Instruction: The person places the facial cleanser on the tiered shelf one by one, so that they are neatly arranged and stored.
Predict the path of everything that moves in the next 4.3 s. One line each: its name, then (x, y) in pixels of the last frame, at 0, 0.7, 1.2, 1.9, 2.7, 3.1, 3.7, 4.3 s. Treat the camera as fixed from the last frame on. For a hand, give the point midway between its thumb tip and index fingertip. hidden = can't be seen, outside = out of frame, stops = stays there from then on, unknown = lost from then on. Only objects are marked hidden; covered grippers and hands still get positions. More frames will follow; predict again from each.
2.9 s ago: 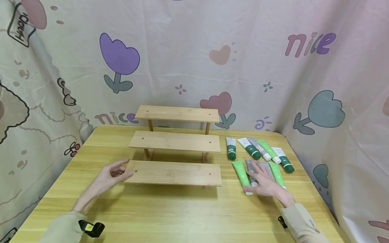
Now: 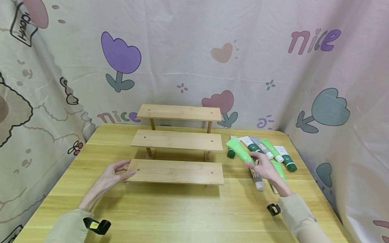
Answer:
light green tube with white cap: (242, 153) (231, 130) (215, 116) (194, 101) (177, 94) (170, 94) (162, 95) (162, 95)
right hand: (244, 160) (227, 139) (210, 125) (188, 109) (170, 101) (163, 100) (156, 101) (155, 101)

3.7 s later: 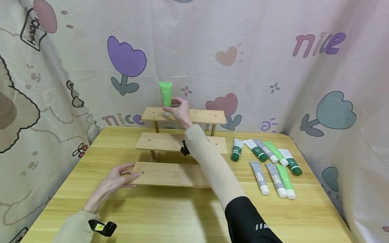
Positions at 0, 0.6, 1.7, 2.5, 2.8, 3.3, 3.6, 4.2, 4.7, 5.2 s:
white and dark green tube: (237, 150) (237, 150) (237, 150) (237, 150) (237, 150) (237, 150) (237, 150) (237, 150) (239, 155) (240, 161)
right hand: (160, 104) (160, 103) (184, 108) (233, 143) (237, 151) (237, 154) (235, 153) (233, 155) (233, 158) (236, 161)

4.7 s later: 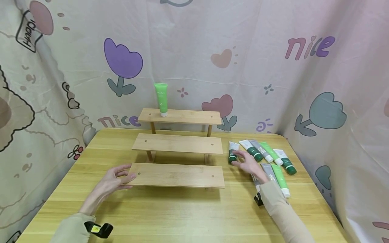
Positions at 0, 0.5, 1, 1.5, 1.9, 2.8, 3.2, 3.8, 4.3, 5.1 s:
white and dark green tube: (233, 153) (235, 159) (234, 160) (235, 160) (235, 160) (235, 158) (236, 153) (237, 146) (237, 140) (231, 129)
right hand: (229, 158) (232, 161) (233, 162) (235, 160) (235, 161) (234, 160) (236, 156) (234, 150) (234, 145) (228, 133)

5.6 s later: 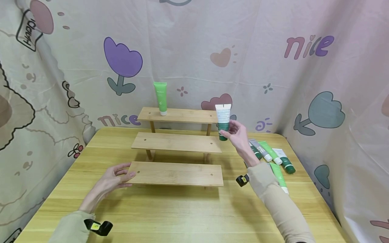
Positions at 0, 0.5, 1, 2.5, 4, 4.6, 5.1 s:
white and dark green tube: (223, 123) (213, 119) (205, 112) (187, 103) (183, 100) stops
right hand: (220, 126) (210, 122) (201, 117) (183, 106) (179, 104) (190, 114) (207, 134)

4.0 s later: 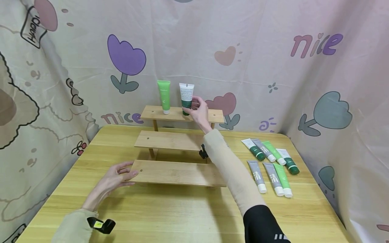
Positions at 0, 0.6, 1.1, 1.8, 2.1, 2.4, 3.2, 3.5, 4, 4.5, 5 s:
right hand: (182, 102) (194, 113) (211, 133) (239, 158) (247, 167) (251, 173) (256, 178) (256, 176) (257, 178) stops

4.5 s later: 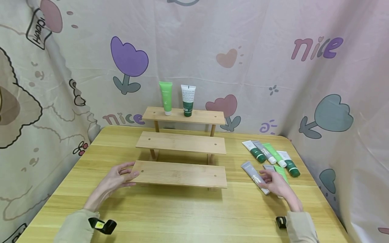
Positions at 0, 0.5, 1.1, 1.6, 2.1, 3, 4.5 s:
gray tube with white cap: (256, 177) (255, 177) (255, 175) (256, 170) (255, 161) (245, 135) (225, 107)
right hand: (257, 181) (257, 182) (257, 180) (257, 176) (255, 168) (243, 140) (219, 113)

